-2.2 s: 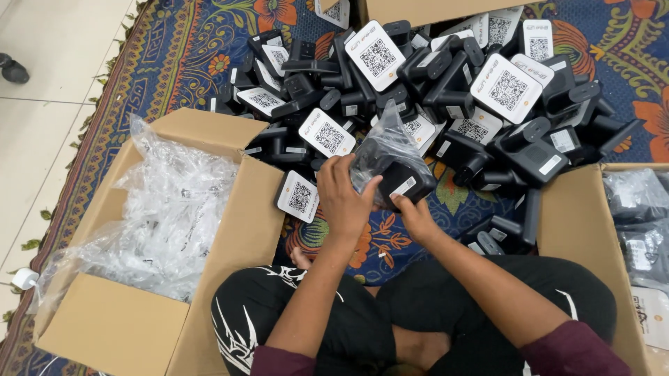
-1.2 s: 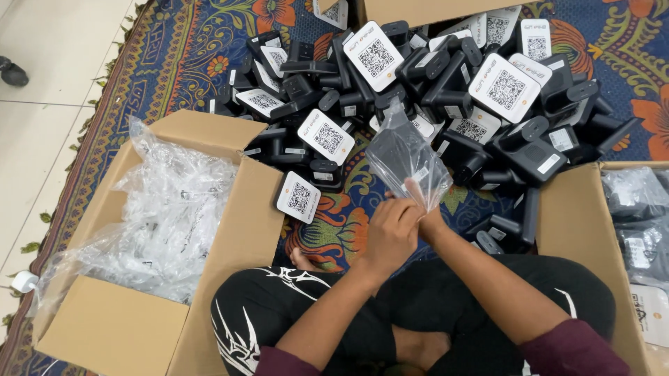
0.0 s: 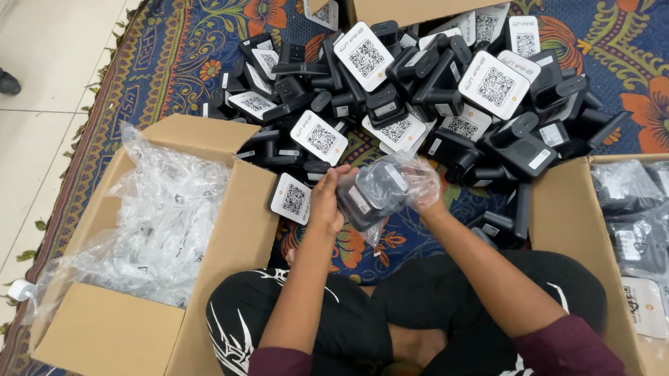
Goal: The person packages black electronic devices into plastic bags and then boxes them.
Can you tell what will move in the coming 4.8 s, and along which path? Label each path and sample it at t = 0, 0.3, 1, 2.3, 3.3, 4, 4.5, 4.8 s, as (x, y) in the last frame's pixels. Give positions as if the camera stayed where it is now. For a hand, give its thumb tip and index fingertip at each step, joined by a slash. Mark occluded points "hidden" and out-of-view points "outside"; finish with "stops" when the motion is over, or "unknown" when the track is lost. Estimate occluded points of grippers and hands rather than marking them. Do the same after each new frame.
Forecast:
black QR code device: (371, 194) (372, 199) (378, 185) (356, 186) (382, 193) (384, 190) (388, 188) (383, 185)
clear plastic bag: (391, 188) (385, 193) (387, 185) (370, 170) (382, 192) (384, 189) (387, 186) (386, 183)
left hand: (331, 169)/(348, 168) (329, 173)/(346, 172) (337, 174)/(358, 175) (328, 188)/(337, 178) (364, 202)/(376, 191) (365, 188)/(361, 187) (353, 186)/(350, 173) (363, 200)/(351, 174)
right hand: (400, 178)/(400, 165) (394, 176)/(392, 167) (397, 172)/(409, 163) (427, 150)/(431, 137) (398, 190)/(392, 168) (406, 161)/(412, 154) (412, 162)/(419, 148) (412, 161)/(419, 146)

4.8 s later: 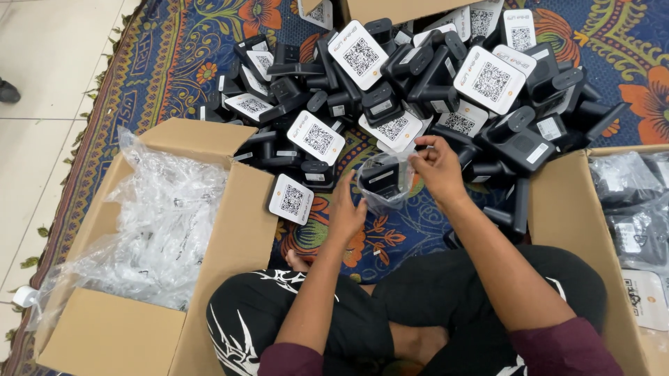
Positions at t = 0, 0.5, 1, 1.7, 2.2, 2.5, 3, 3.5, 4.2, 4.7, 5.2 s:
black QR code device: (383, 182) (388, 188) (387, 202) (362, 195) (368, 200) (365, 203) (366, 201) (374, 204) (357, 202) (365, 199) (369, 197)
clear plastic bag: (385, 180) (394, 187) (390, 198) (352, 178) (366, 187) (366, 192) (368, 192) (374, 197) (357, 197) (365, 194) (370, 191)
left hand: (362, 198)/(351, 172) (378, 198)/(365, 172) (398, 222)/(381, 183) (358, 196)/(345, 190) (353, 182)/(348, 176) (344, 171)/(341, 167) (367, 216)/(360, 188) (368, 213)/(373, 207) (343, 180)/(348, 175) (357, 189)/(356, 182) (369, 196)/(382, 182)
right hand: (411, 158)/(417, 142) (404, 161)/(403, 149) (389, 182)/(385, 170) (403, 182)/(402, 168) (380, 195)/(389, 177) (376, 200)/(386, 176) (380, 200)/(382, 174) (390, 196)/(384, 160) (373, 205)/(380, 199) (384, 201)/(371, 196) (370, 222)/(373, 212)

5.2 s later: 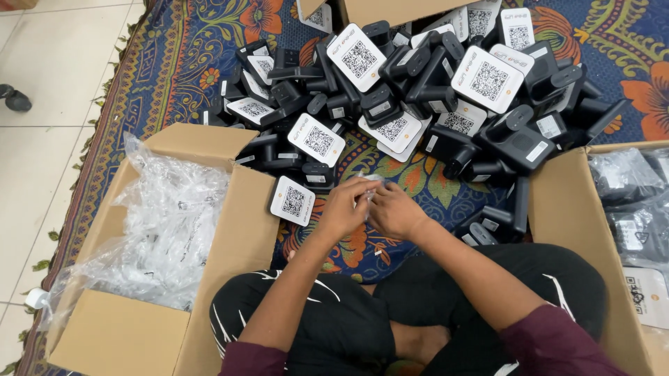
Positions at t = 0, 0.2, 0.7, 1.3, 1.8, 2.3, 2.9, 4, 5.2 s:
black QR code device: (368, 196) (371, 193) (371, 187) (372, 183) (374, 181) (367, 178) (365, 182) (370, 180) (371, 183)
clear plastic bag: (369, 190) (373, 188) (376, 178) (372, 176) (373, 172) (366, 172) (365, 175) (369, 174) (371, 178)
left hand: (367, 195)/(380, 181) (372, 193)/(384, 176) (365, 193)/(355, 175) (358, 181)/(353, 180) (365, 180)/(360, 173) (358, 175)/(341, 170) (355, 174)/(341, 165) (363, 180)/(349, 159) (367, 188)/(364, 180)
right hand: (370, 220)/(373, 211) (372, 216)/(374, 207) (383, 196)/(377, 179) (395, 173)/(400, 168) (388, 183)/(394, 169) (384, 178)/(388, 173) (376, 198)/(372, 173) (387, 180)/(393, 171) (380, 175)/(378, 168)

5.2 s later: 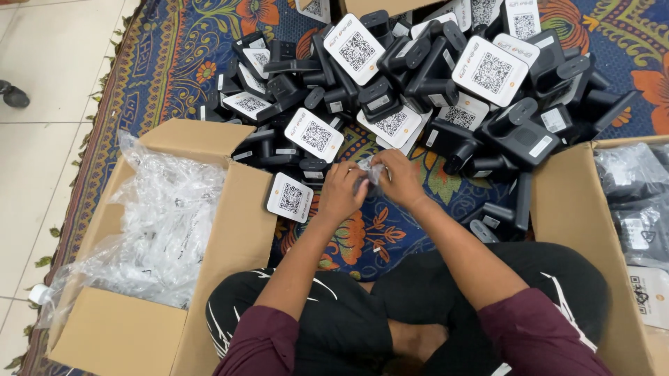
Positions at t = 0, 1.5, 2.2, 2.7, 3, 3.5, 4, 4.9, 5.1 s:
black QR code device: (369, 179) (372, 180) (372, 179) (369, 181) (378, 184) (376, 201) (357, 190) (355, 199) (361, 198)
clear plastic bag: (369, 173) (373, 177) (373, 176) (369, 178) (378, 186) (377, 203) (359, 191) (358, 198) (362, 197)
left hand: (366, 183)/(362, 175) (360, 193)/(362, 191) (361, 186)/(356, 165) (380, 211)/(374, 186) (358, 192)/(355, 174) (364, 185)/(367, 183) (336, 179)/(349, 177) (345, 180)/(353, 184) (348, 179)/(360, 182)
right hand: (379, 169)/(376, 163) (379, 197)/(375, 192) (377, 195)/(371, 191) (372, 183)/(381, 175) (395, 164)/(391, 168) (383, 170)/(377, 177) (391, 187)/(373, 160) (381, 191)/(376, 170) (380, 186)/(381, 173)

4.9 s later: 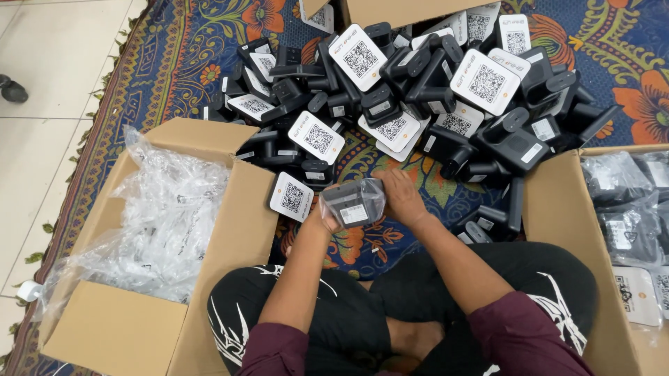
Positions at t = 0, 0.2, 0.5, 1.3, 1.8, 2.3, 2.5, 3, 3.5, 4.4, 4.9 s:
black QR code device: (353, 204) (359, 203) (384, 191) outside outside outside outside outside outside outside outside
clear plastic bag: (355, 203) (360, 202) (389, 190) outside outside outside outside outside outside outside outside
left hand: (343, 185)/(351, 189) (346, 184)/(358, 187) (348, 165)/(362, 161) outside outside outside outside outside outside outside (667, 281)/outside
right hand: (379, 197)/(376, 176) (379, 191)/(380, 179) (387, 185)/(391, 177) (653, 205)/outside outside outside outside outside outside outside outside

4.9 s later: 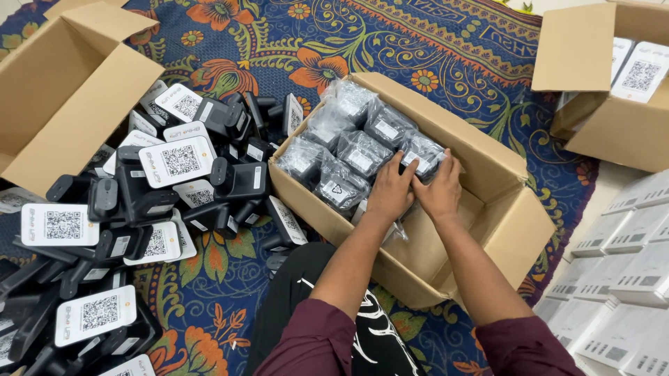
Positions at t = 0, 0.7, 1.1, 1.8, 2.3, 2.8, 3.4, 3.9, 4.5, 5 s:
left hand: (411, 192)/(417, 160) (424, 191)/(415, 163) (421, 188)/(415, 160) (422, 188)/(418, 158) (422, 189)/(425, 161) (415, 186)/(413, 160) (402, 186)/(398, 171) (402, 187)/(402, 173) (415, 208)/(417, 174) (411, 196)/(403, 176)
right hand: (412, 174)/(449, 148) (443, 171)/(451, 153) (427, 186)/(436, 159) (440, 165)/(446, 152) (455, 159)/(456, 153) (437, 157)/(442, 152) (400, 125)/(415, 111) (410, 119)/(417, 105) (423, 181)/(439, 146) (424, 176)/(459, 145)

